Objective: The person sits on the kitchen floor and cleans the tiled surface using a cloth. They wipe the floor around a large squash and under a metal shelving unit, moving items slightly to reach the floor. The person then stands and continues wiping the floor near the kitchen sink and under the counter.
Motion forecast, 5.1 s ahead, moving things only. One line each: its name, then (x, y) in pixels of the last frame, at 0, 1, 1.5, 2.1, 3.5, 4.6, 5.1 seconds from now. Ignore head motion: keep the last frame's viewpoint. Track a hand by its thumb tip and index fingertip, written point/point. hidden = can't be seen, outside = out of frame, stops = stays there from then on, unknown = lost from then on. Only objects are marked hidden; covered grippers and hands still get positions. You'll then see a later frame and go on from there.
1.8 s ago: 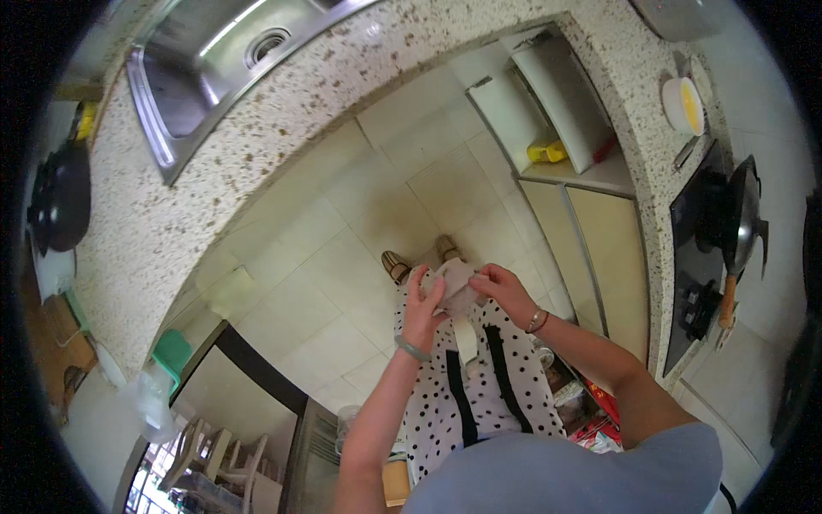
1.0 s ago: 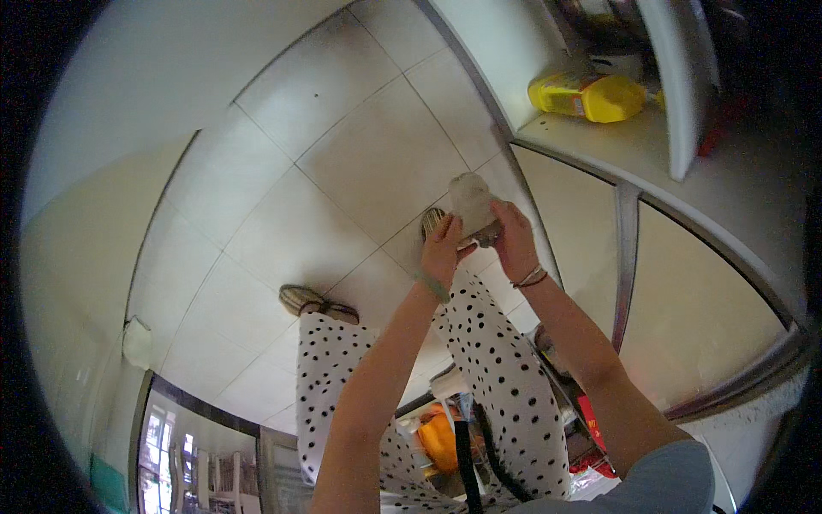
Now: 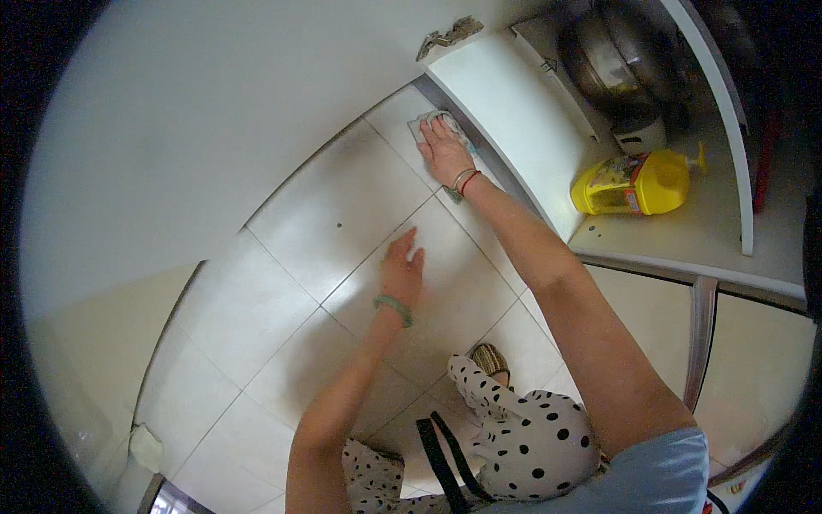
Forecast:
grey-green cleaning cloth: (439, 131) (428, 151) (403, 129) (400, 119) (433, 177) (412, 144) (410, 136)
left hand: (420, 252)/(415, 231) (383, 269)/(375, 243) (388, 269)/(382, 240) (382, 259)/(368, 223) (383, 256)/(367, 220) (393, 264)/(373, 223) (396, 261)/(374, 219)
right hand: (423, 145)/(425, 122) (423, 149)/(421, 128) (396, 110)/(398, 97) (401, 122)/(405, 105) (441, 158)/(446, 141) (417, 120)/(415, 109) (413, 108)/(410, 100)

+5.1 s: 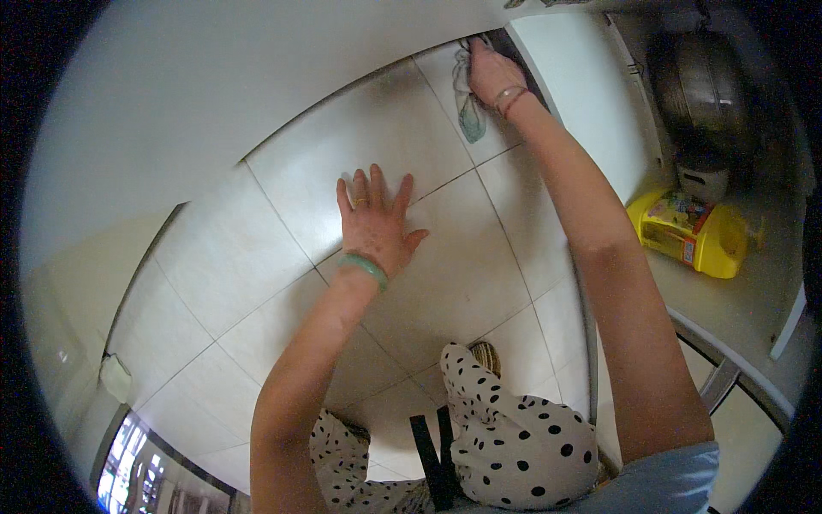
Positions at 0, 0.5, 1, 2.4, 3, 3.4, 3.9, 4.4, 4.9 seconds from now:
grey-green cleaning cloth: (467, 90) (467, 89) (470, 88) (507, 153) (515, 154) (512, 127) (486, 85) (308, 183) (379, 96)
left hand: (419, 230)/(405, 175) (417, 230)/(407, 176) (419, 231)/(407, 176) (416, 222)/(408, 170) (414, 224)/(405, 169) (416, 228)/(406, 175) (418, 231)/(405, 180) (322, 305)/(330, 289) (323, 332)/(326, 316)
right hand: (480, 60)/(479, 50) (474, 62)/(473, 50) (472, 55)/(469, 42) (519, 152)/(515, 123) (484, 167)/(498, 140) (456, 123)/(470, 96) (426, 60)/(447, 47) (286, 256)/(274, 228) (386, 130)/(370, 106)

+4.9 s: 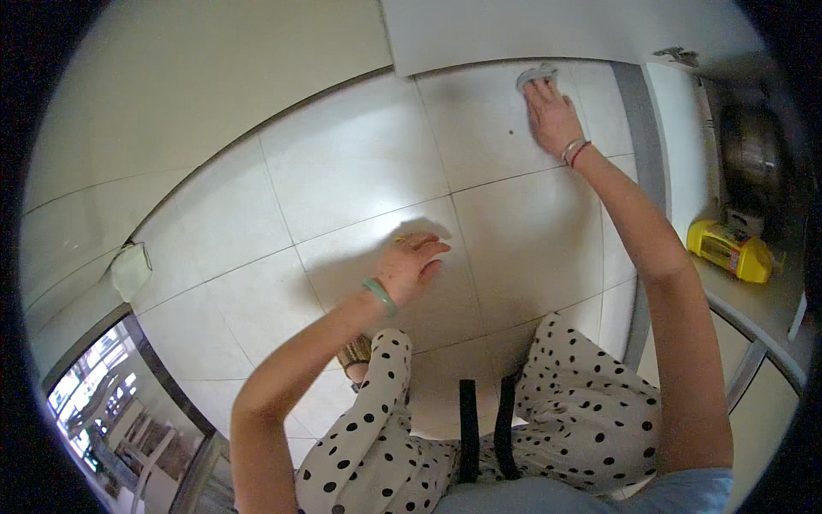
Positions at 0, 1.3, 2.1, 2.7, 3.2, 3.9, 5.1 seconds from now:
grey-green cleaning cloth: (537, 80) (349, 115) (253, 238) (204, 201) (236, 246) (214, 207) (222, 207)
left hand: (433, 261)/(441, 246) (378, 259)/(376, 238) (223, 237)/(244, 219) (216, 201)/(205, 190) (256, 248)/(242, 229) (223, 204)/(210, 189) (226, 204)/(216, 192)
right hand: (535, 108)/(526, 85) (333, 151)/(309, 135) (311, 240)/(290, 207) (409, 233)/(402, 214) (413, 230)/(403, 218) (416, 238)/(409, 227) (409, 247)/(401, 237)

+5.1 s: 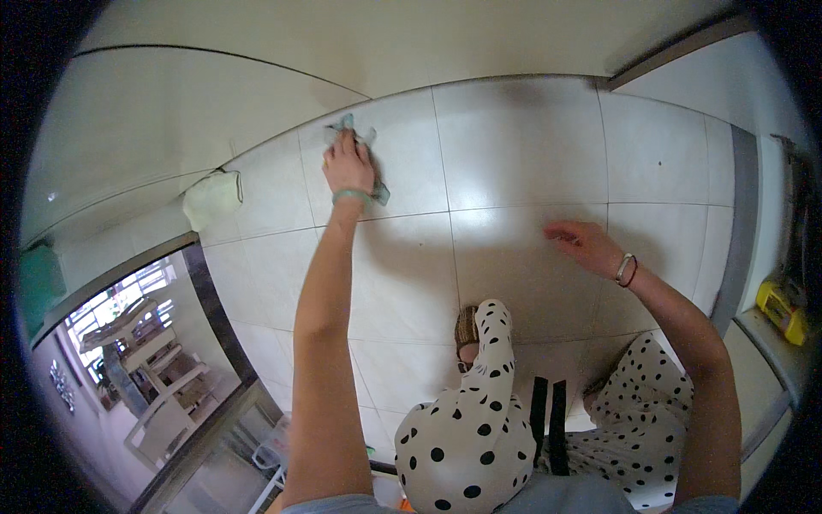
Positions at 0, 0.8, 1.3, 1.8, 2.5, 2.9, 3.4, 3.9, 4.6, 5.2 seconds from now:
grey-green cleaning cloth: (355, 149) (356, 209) (316, 327) (380, 252) (381, 210) (414, 124) (564, 105) (580, 156) (634, 107) (667, 105)
left hand: (362, 147)/(350, 131) (373, 220)/(362, 198) (304, 321)/(303, 318) (405, 254)/(393, 234) (405, 228)/(388, 206) (438, 140)/(420, 120) (563, 125)/(565, 97) (569, 194)/(580, 163) (612, 153)/(623, 134) (643, 147)/(650, 115)
right hand: (558, 241)/(549, 229) (554, 247)/(546, 236) (554, 249)/(546, 240) (553, 257)/(546, 248) (658, 270)/(649, 257) (621, 304)/(614, 292) (626, 259)/(616, 245) (596, 200)/(594, 171) (606, 128)/(605, 107) (653, 116)/(649, 101)

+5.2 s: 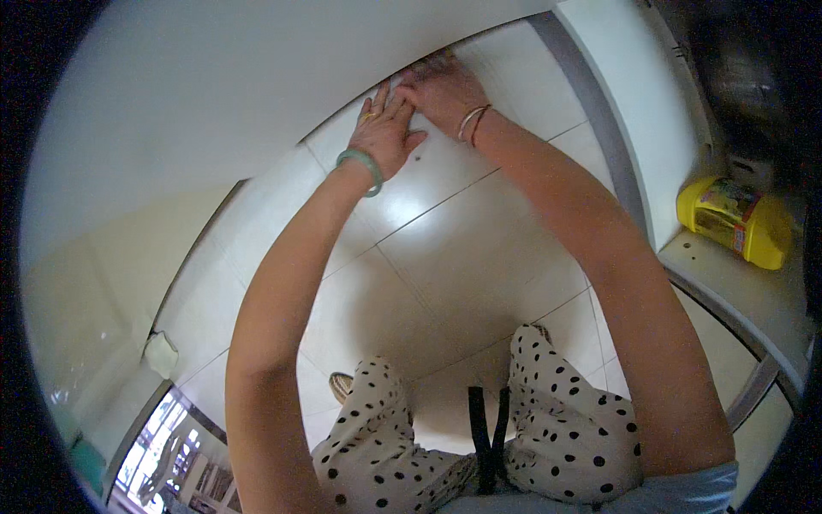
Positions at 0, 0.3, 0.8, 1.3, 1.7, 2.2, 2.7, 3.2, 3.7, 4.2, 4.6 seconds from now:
grey-green cleaning cloth: (430, 64) (498, 35) (575, 175) (531, 91) (465, 148) (591, 183) (578, 101) (607, 223) (599, 249) (529, 236) (534, 247)
left hand: (426, 132)/(416, 91) (507, 96)/(492, 53) (555, 238)/(561, 205) (531, 197)/(538, 164) (446, 210)/(462, 198) (472, 236)/(491, 229) (484, 248)/(503, 242) (501, 259)/(519, 254) (488, 258)/(502, 254) (522, 250)/(531, 223) (522, 245)/(526, 231)
right hand: (415, 92)/(409, 76) (496, 53)/(495, 36) (567, 181)/(581, 157) (518, 95)/(502, 64) (447, 176)/(424, 157) (579, 217)/(580, 181) (566, 123)/(559, 97) (583, 242)/(591, 217) (592, 277)/(603, 258) (506, 251)/(499, 236) (565, 251)/(567, 211)

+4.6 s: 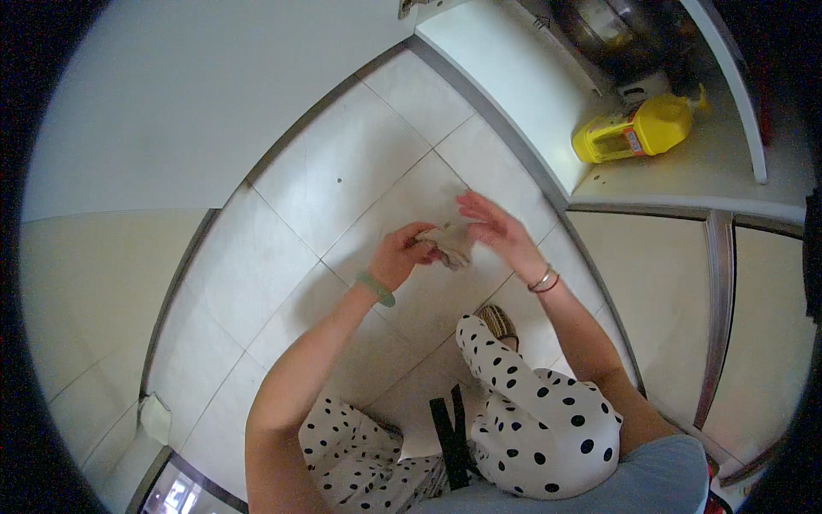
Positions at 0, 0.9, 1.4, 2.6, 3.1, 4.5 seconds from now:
grey-green cleaning cloth: (448, 243) (459, 204) (465, 61) (452, 24) hidden (462, 66)
left hand: (434, 243)/(439, 231) (433, 199)/(439, 186) (493, 211)/(484, 189) (421, 230)/(410, 195) (428, 197)/(409, 160) (418, 211)/(404, 164)
right hand: (471, 234)/(464, 198) (480, 202)/(470, 190) (468, 62)/(460, 51) (462, 32)/(447, 24) (480, 26)/(477, 21) (477, 80)/(454, 60)

